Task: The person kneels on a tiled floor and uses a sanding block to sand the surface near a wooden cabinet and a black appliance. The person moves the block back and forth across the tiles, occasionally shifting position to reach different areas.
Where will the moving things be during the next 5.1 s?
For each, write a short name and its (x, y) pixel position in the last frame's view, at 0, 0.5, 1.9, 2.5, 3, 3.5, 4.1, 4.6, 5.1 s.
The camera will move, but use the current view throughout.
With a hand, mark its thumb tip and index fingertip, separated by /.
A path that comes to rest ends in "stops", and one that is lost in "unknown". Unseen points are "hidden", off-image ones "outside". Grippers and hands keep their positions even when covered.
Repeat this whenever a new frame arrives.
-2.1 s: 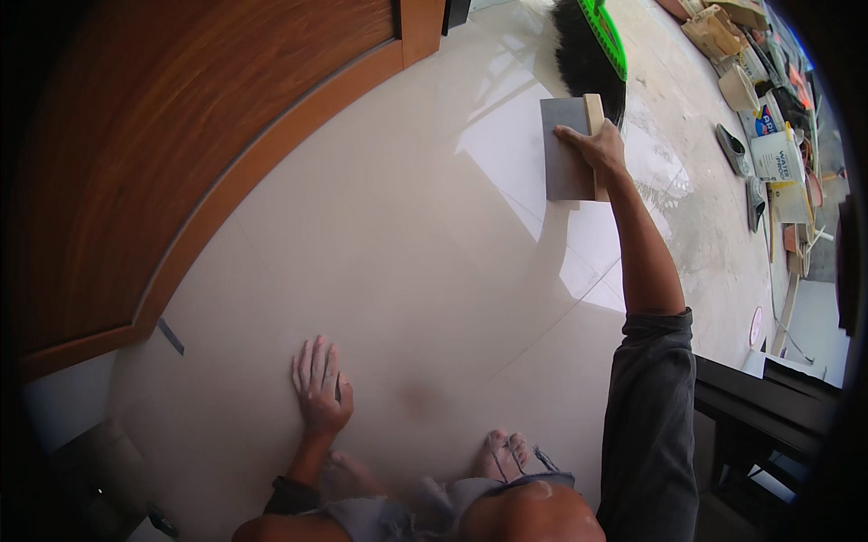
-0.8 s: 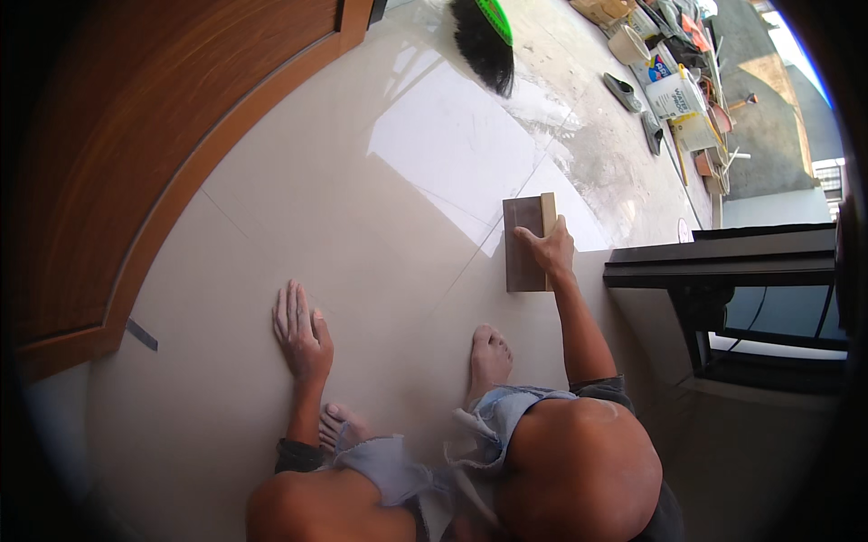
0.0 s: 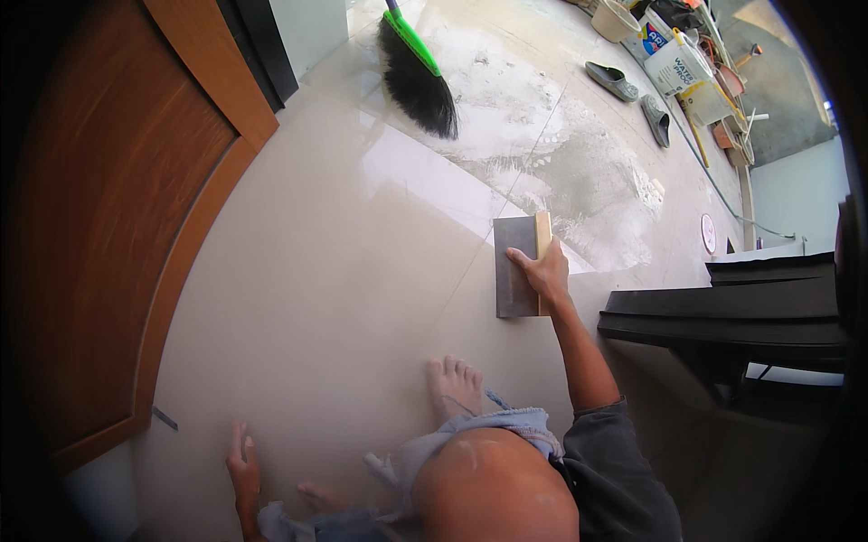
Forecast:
wide metal scraper with wooden handle: (522, 266) (531, 251) (558, 349) (538, 337) (541, 349) (565, 342) (553, 367) (569, 358) (581, 375)
left hand: (249, 440)/(235, 418) (292, 457)/(291, 431) (500, 241)/(530, 224) (450, 313)/(474, 292) (448, 312)/(473, 292) (447, 311)/(471, 290) (441, 310)/(465, 291) stops
right hand: (509, 252)/(544, 244) (518, 240)/(550, 233) (555, 360)/(566, 351) (527, 340)/(527, 306) (531, 357)/(535, 322) (554, 350)/(568, 318) (551, 373)/(569, 339) (559, 370)/(574, 340) (566, 382)/(580, 349)

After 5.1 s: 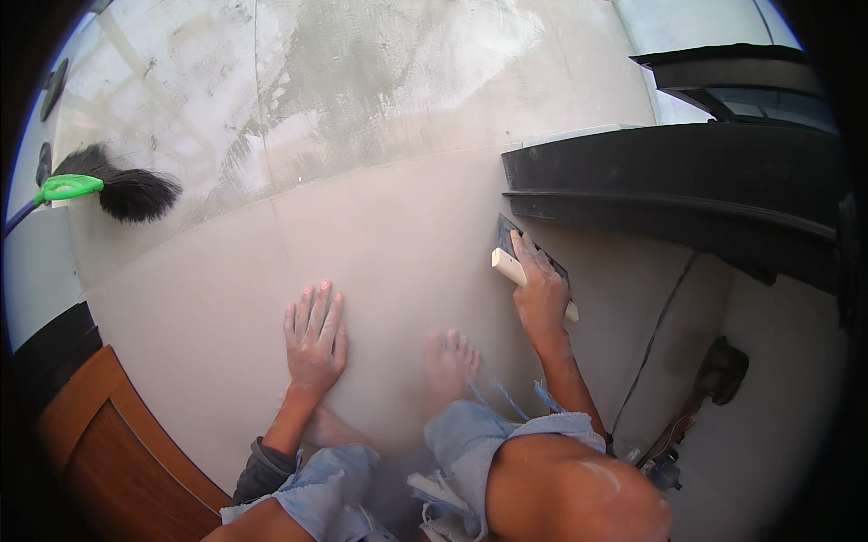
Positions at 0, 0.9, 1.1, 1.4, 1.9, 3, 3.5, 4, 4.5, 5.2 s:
wide metal scraper with wooden handle: (533, 268) (486, 282) (464, 301) (468, 284) (487, 276) (431, 271) (388, 241) (375, 251) (378, 254) (388, 248)
left hand: (334, 329)/(334, 296) (338, 328)/(339, 295) (339, 328)/(341, 296) (339, 328)/(340, 295) (342, 327)/(343, 293) (345, 329)/(344, 296) (338, 326)/(298, 290) (341, 323)/(299, 288) (329, 299)/(306, 256) (317, 253)/(321, 243)
right hand: (521, 283)/(512, 240) (469, 306)/(452, 261) (459, 306)/(438, 266) (469, 282)/(458, 237) (482, 282)/(475, 235) (417, 285)/(393, 246) (376, 265)/(345, 229) (369, 264)/(333, 235) (364, 270)/(337, 240) (372, 267)/(348, 236)

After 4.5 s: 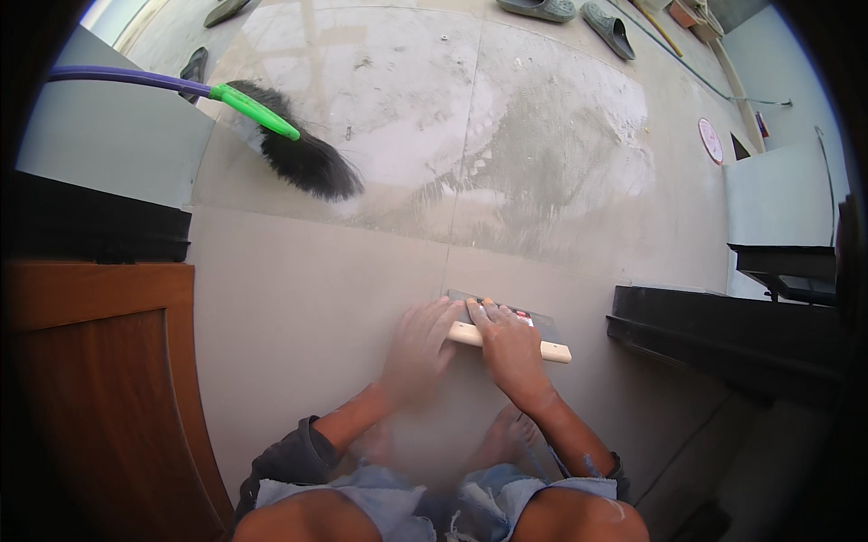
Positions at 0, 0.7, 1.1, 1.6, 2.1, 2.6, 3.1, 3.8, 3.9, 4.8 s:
wide metal scraper with wooden handle: (505, 327) (513, 326) (513, 328) (515, 325) (500, 328) (508, 320) (553, 290) (476, 294) (474, 291) (402, 260)
left hand: (444, 345)/(452, 303) (451, 304)/(460, 298) (452, 303)/(462, 298) (451, 302)/(461, 297) (419, 329)/(414, 291) (341, 320)/(330, 291) (350, 316)/(343, 290) (336, 319)/(331, 297) (334, 318)/(329, 296) (293, 354)/(283, 336)
right hand: (486, 335)/(476, 302) (493, 335)/(487, 303) (493, 335)/(488, 303) (493, 336)/(489, 303) (486, 333)/(474, 300) (515, 317)/(526, 285) (525, 259)/(562, 242) (472, 265)/(513, 239) (460, 270)/(498, 240) (378, 242)/(416, 212)

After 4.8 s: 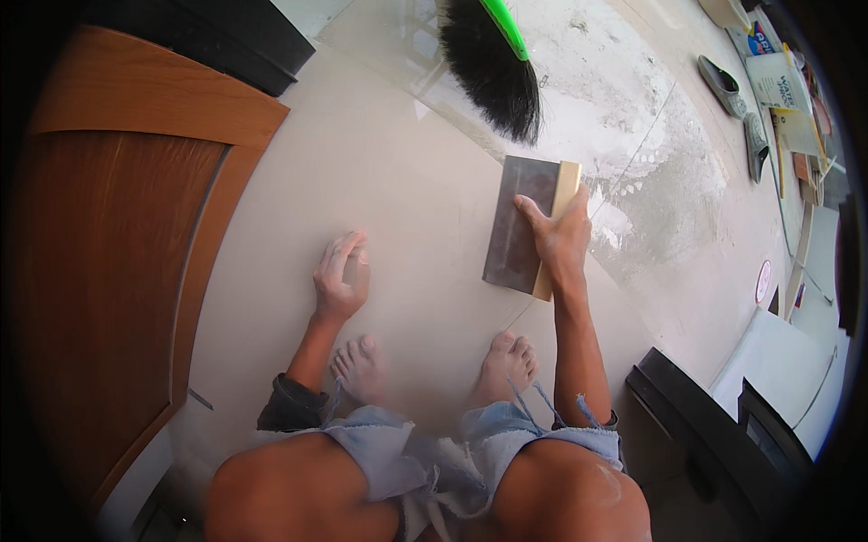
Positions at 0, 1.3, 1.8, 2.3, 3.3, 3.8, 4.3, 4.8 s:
wide metal scraper with wooden handle: (530, 228) (417, 81) (390, 76) (389, 82) (379, 133) (380, 115) (360, 228) (398, 188)
left hand: (355, 256)/(356, 232) (327, 253)/(291, 229) (329, 255)/(295, 231) (326, 254)/(294, 229) (327, 247)/(298, 222) (323, 253)/(297, 227) (308, 259)/(283, 231) (304, 264)/(282, 232)
right hand: (520, 198)/(565, 193) (384, 73)/(419, 37) (360, 70)/(394, 32) (361, 73)/(386, 32) (354, 132)/(373, 82) (351, 122)/(374, 76) (359, 225)/(346, 194) (372, 198)/(348, 170)

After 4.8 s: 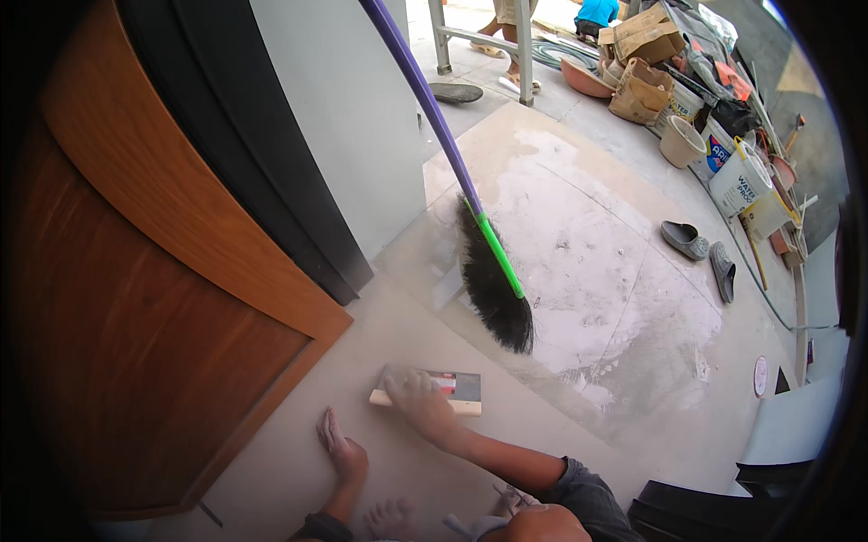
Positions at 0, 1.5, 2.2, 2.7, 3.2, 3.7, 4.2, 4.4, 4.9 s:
wide metal scraper with wooden handle: (427, 390) (432, 340) (435, 317) (440, 307) (438, 361) (426, 346) (440, 310) (437, 299) (451, 311)
right hand: (407, 396)/(392, 374) (415, 338)/(395, 326) (425, 322)/(402, 315) (422, 311)/(409, 303) (417, 347)/(415, 330) (412, 349)/(411, 326) (425, 319)/(410, 310) (433, 309)/(410, 305) (444, 311)/(418, 313)

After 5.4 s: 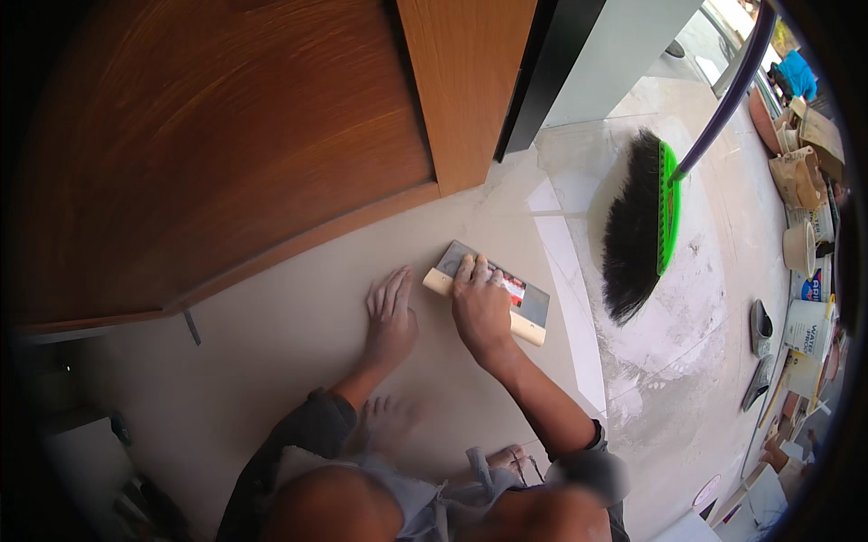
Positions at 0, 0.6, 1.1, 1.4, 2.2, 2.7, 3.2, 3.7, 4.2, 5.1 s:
wide metal scraper with wooden handle: (488, 293) (505, 275) (507, 263) (470, 292) (453, 292) (454, 285) (491, 268) (473, 279) (515, 247) (504, 365)
left hand: (404, 305)/(410, 269) (402, 307)/(408, 271) (407, 306)/(411, 269) (406, 302)/(401, 266) (399, 298)/(388, 262) (396, 301)/(378, 264) (403, 308)/(372, 267) (401, 312)/(371, 271) (394, 310)/(370, 269) (387, 296)/(363, 259)
right hand: (474, 286)/(478, 257) (491, 260)/(492, 240) (480, 256)/(484, 239) (456, 280)/(464, 254) (433, 279)/(448, 251) (440, 269)/(457, 243) (469, 261)/(481, 236) (451, 270)/(463, 244) (487, 246)/(503, 218) (509, 350)/(529, 319)

